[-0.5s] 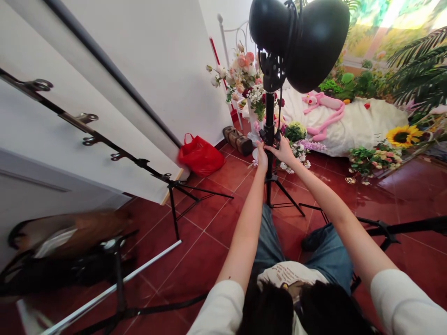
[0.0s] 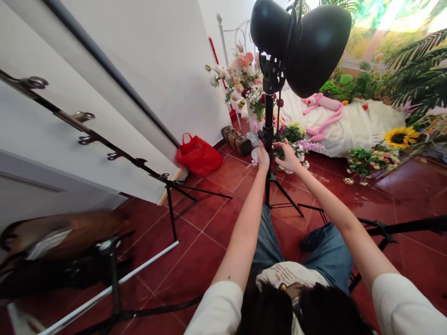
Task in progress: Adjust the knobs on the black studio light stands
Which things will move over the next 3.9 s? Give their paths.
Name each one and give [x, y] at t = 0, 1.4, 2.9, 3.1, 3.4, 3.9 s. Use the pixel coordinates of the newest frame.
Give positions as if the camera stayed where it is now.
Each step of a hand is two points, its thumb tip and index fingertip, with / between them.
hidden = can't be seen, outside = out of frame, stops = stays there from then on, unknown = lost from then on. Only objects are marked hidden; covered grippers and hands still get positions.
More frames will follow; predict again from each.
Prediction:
black light stand with dome lamp: [269, 126] [267, 127] hidden [267, 131] [298, 158] [298, 158]
right hand: [275, 157]/[272, 146] [270, 145]/[273, 144] [300, 187]/[302, 187] [329, 208]/[330, 208] [368, 229]/[369, 229] [423, 264]/[418, 265]

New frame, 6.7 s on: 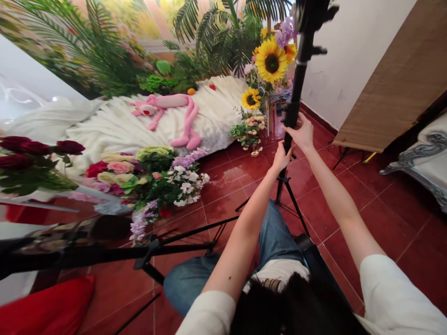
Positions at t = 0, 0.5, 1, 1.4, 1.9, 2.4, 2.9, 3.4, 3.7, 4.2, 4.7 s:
black light stand with dome lamp: [66, 256] [66, 256] [66, 256] [66, 256] [66, 256] [66, 256] [66, 256] [66, 256] [66, 256] [66, 256] outside
black light stand with LED studio light: [292, 114] [289, 131] [289, 131] [289, 131] [289, 132] [287, 131] [290, 131] [260, 186] stops
right hand: [281, 126]/[286, 114] [281, 142]/[284, 133] [292, 160]/[298, 161] [293, 153]/[292, 160] [292, 159]/[299, 150] [290, 157]/[300, 147] [292, 154]/[298, 149] [292, 153]/[297, 152] [265, 178]/[267, 178] [157, 241]/[166, 240] [37, 243]/[88, 232]

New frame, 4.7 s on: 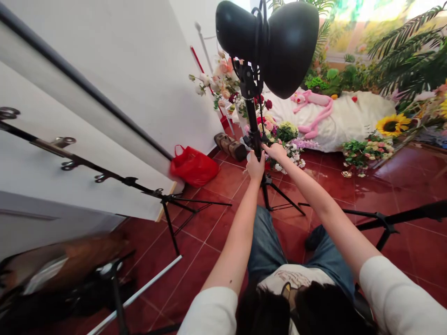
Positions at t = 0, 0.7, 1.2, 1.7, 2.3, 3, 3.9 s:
black light stand with dome lamp: [254, 132] [253, 130] [253, 132] [254, 132] [252, 123] [250, 107] [251, 107]
right hand: [261, 143]/[268, 152] [266, 148]/[265, 153] [269, 149]/[267, 152] [267, 148]/[264, 147] [249, 142]/[251, 139] [258, 136]/[256, 132] [262, 143]/[265, 145]

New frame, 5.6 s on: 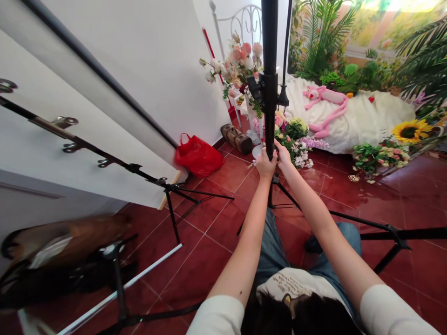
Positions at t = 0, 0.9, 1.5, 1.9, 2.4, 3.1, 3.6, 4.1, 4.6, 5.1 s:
black light stand with dome lamp: [270, 104] [267, 105] outside stops
black light stand with LED studio light: [423, 234] [423, 234] [423, 234] outside outside outside outside outside outside outside
left hand: [275, 151]/[268, 149] [272, 153]/[265, 150] [425, 214]/[422, 209] outside outside outside outside outside outside outside
right hand: [273, 138]/[276, 146] [371, 244]/[370, 244] [407, 258]/[405, 259] [444, 271]/[446, 273] outside outside outside outside outside outside

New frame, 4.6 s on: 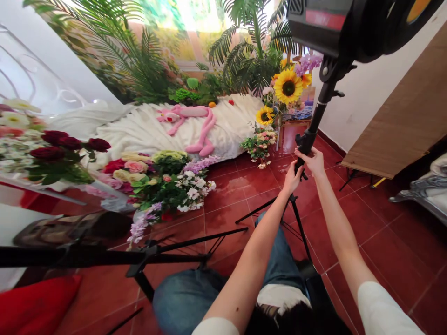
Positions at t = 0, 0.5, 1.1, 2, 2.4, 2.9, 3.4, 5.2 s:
black light stand with LED studio light: [307, 141] [318, 113] [317, 117] [317, 116] [318, 116] [318, 114] [317, 116] [320, 117]
left hand: [303, 167]/[300, 161] [303, 166]/[300, 161] [303, 166]/[301, 161] [303, 166]/[301, 161] [303, 166]/[301, 162] [303, 166]/[301, 162] [302, 166]/[301, 162] [147, 247]/[151, 249]
right hand: [295, 151]/[299, 147] [303, 129]/[304, 122] [306, 181]/[308, 174] [307, 179]/[310, 177] [305, 179]/[305, 178] [304, 176]/[307, 180] [304, 174]/[308, 178] [259, 194]/[264, 197]

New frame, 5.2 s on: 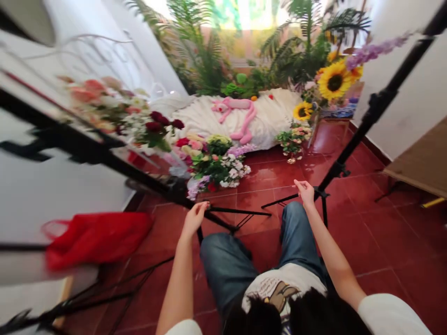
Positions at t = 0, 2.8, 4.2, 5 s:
black light stand with dome lamp: [98, 154] [124, 143] [113, 143] [119, 153]
left hand: [208, 201]/[207, 205] [138, 183]/[162, 185] [138, 182]/[162, 185] unknown
right hand: [295, 179]/[298, 184] [168, 178]/[169, 173] [174, 178]/[167, 168] [103, 170]/[78, 135]

